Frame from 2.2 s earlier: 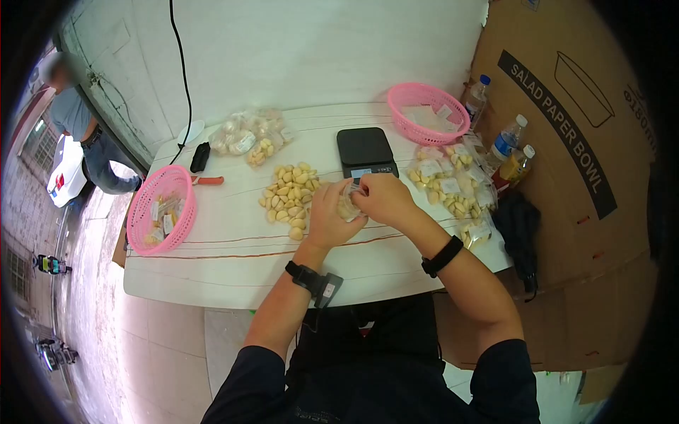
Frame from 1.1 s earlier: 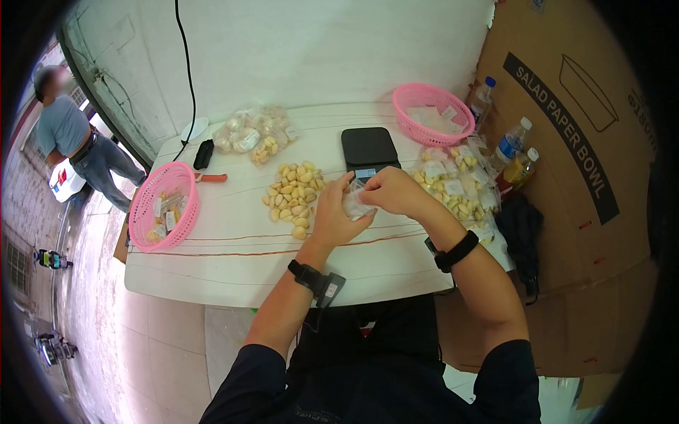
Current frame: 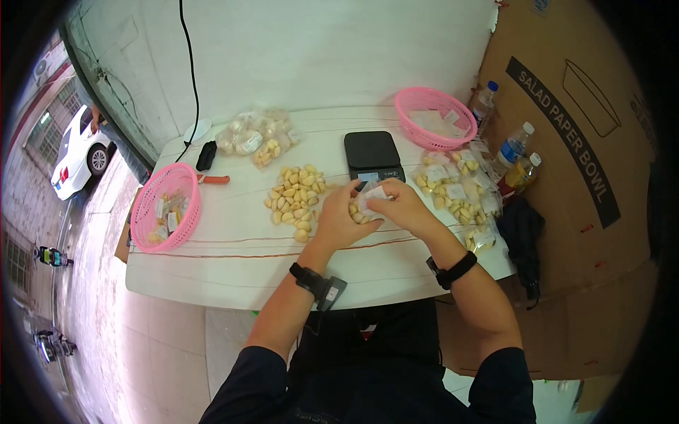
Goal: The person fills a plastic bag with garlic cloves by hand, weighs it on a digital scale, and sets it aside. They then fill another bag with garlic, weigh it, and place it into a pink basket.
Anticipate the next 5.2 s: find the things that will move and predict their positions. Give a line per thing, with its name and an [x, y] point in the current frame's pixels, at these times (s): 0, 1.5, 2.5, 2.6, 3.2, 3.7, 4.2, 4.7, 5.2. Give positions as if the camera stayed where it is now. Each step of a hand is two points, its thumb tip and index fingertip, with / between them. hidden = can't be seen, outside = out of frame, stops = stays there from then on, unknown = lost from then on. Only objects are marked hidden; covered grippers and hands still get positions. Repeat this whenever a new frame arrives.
small zip bag of garlic cloves: [366, 205] [370, 207] [369, 203] [377, 206] [387, 212] [388, 215] [387, 217] [381, 214] [380, 211]
left hand: [374, 220]/[356, 178] [375, 223]/[365, 188] [379, 222]/[367, 189] [372, 210]/[365, 192] [377, 193]/[380, 191] [373, 194]/[375, 196] [374, 197]/[376, 199] [371, 194]/[372, 195] [370, 190]/[372, 193]
right hand: [369, 204]/[366, 204] [375, 204]/[376, 199] [389, 203]/[391, 198] [393, 203]/[395, 201] [399, 199]/[400, 200] [456, 174]/[451, 179] [416, 186]/[417, 184] [401, 190]/[407, 175] [391, 193]/[389, 195]

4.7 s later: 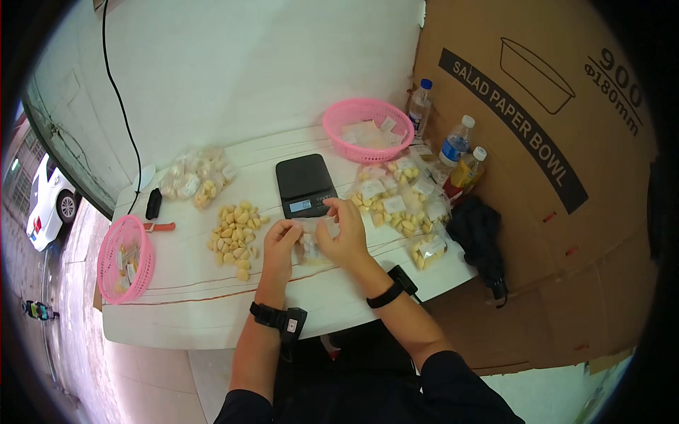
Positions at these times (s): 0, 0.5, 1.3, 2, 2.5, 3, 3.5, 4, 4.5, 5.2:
right hand: [324, 219]/[327, 203] [318, 221]/[318, 223] [318, 229]/[321, 228] [315, 230]/[318, 227] [316, 230]/[318, 229] [321, 225]/[323, 225] [321, 225]/[323, 227] [317, 228]/[322, 224] [315, 234]/[319, 231] [323, 227]/[326, 228]

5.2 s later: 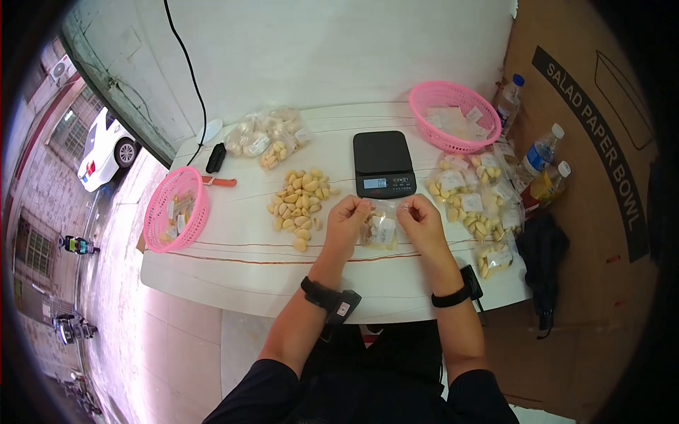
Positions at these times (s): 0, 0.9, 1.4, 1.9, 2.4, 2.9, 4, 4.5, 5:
small zip bag of garlic cloves: [381, 226] [388, 238] [383, 233] [384, 228] [382, 235] [385, 228] [387, 178] [380, 145] [381, 146]
left hand: [368, 202]/[370, 207] [381, 215]/[381, 215] [371, 208]/[372, 210] [370, 208]/[372, 209] [380, 214]/[378, 214] [370, 203]/[375, 209] [342, 191]/[348, 190] [350, 190]/[353, 188] [350, 195]/[347, 187]
right hand: [397, 211]/[400, 213] [393, 219]/[396, 217] [398, 216]/[405, 216] [401, 209]/[403, 208] [392, 216]/[394, 216] [397, 212]/[398, 212] [416, 168]/[413, 173] [401, 143]/[411, 148] [427, 161]/[431, 156]

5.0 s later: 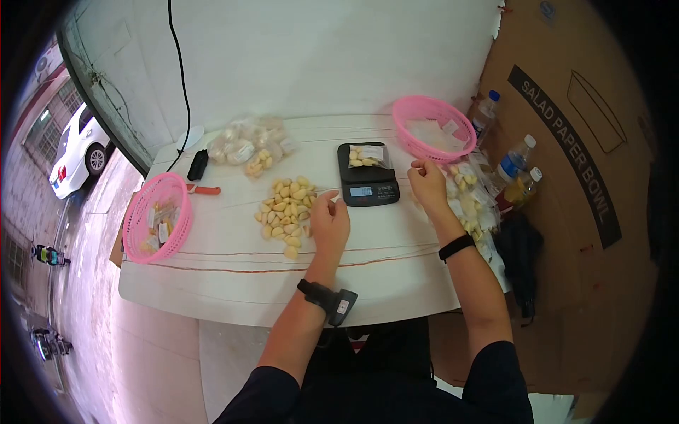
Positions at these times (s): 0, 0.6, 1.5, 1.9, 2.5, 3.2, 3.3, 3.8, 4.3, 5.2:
small zip bag of garlic cloves: [367, 157] [367, 157] [391, 207] [383, 217] [388, 218] [387, 214] [387, 213] [355, 190] [158, 191] [162, 221]
left hand: [340, 203]/[336, 194] [343, 204]/[339, 196] [388, 229]/[375, 195] [391, 240]/[381, 210] [392, 238]/[382, 211] [388, 232]/[377, 207] [388, 234]/[376, 208] [371, 211]/[348, 190] [171, 189]/[152, 189] [286, 189]/[268, 176]
right hand: [410, 170]/[413, 166] [400, 161]/[399, 165] [404, 199]/[405, 207] [412, 212]/[410, 215] [412, 206]/[405, 213] [413, 209]/[410, 211] [406, 218]/[408, 217] [399, 224]/[405, 229] stops

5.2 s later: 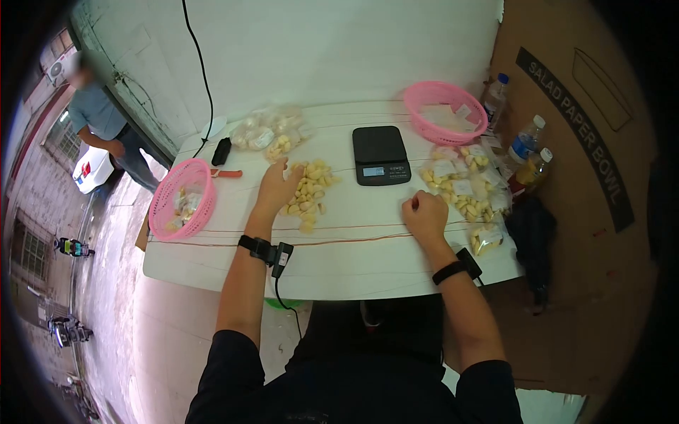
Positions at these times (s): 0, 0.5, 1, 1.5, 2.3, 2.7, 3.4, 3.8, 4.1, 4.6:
empty clear zip bag: hidden hidden hidden hidden hidden hidden [442, 119] [408, 119] [380, 186] [384, 195]
small white label: hidden hidden hidden hidden hidden hidden hidden [393, 127] [370, 201] [382, 203]
left hand: [301, 169]/[285, 158] [302, 168]/[289, 162] [332, 173]/[320, 158] [353, 166]/[353, 164] [355, 175]/[351, 167] [356, 175]/[351, 167] [357, 175]/[352, 167] [364, 174]/[346, 156] [395, 211]/[366, 159] [393, 213]/[383, 173]
right hand: [410, 201]/[416, 207] [411, 200]/[416, 206] [411, 200]/[416, 206] [410, 201]/[416, 206] [440, 108]/[444, 111] [444, 115]/[450, 115] [446, 103]/[450, 105] [431, 109]/[436, 113] [395, 181]/[402, 185] [401, 186]/[400, 192]

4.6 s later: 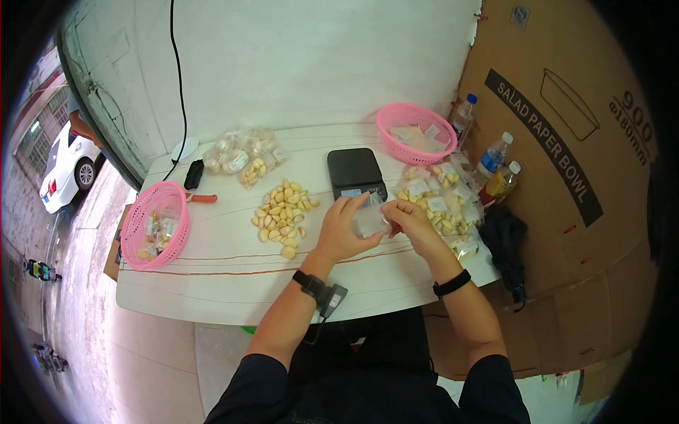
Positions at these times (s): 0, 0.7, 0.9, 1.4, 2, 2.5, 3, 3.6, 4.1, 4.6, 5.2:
small white label: [367, 224] [367, 221] [367, 221] [367, 219] hidden hidden hidden [367, 218] [369, 216] [372, 211] [383, 196]
left hand: [378, 233]/[368, 195] [374, 235]/[373, 200] [375, 238]/[373, 202] [373, 233]/[370, 199] [372, 232]/[369, 198] [372, 233]/[370, 199] [372, 235]/[372, 201] [370, 230]/[366, 199] [371, 230]/[367, 199] [370, 227]/[365, 198] [367, 221]/[356, 192]
right hand: [385, 206]/[383, 213] [369, 232]/[362, 231] [364, 236]/[358, 235] [365, 227]/[367, 226] [370, 223]/[362, 221] [362, 230]/[356, 227] [361, 233]/[354, 235] [366, 218]/[367, 223] [365, 221]/[370, 224] [367, 216]/[373, 219] [393, 192]/[392, 200]

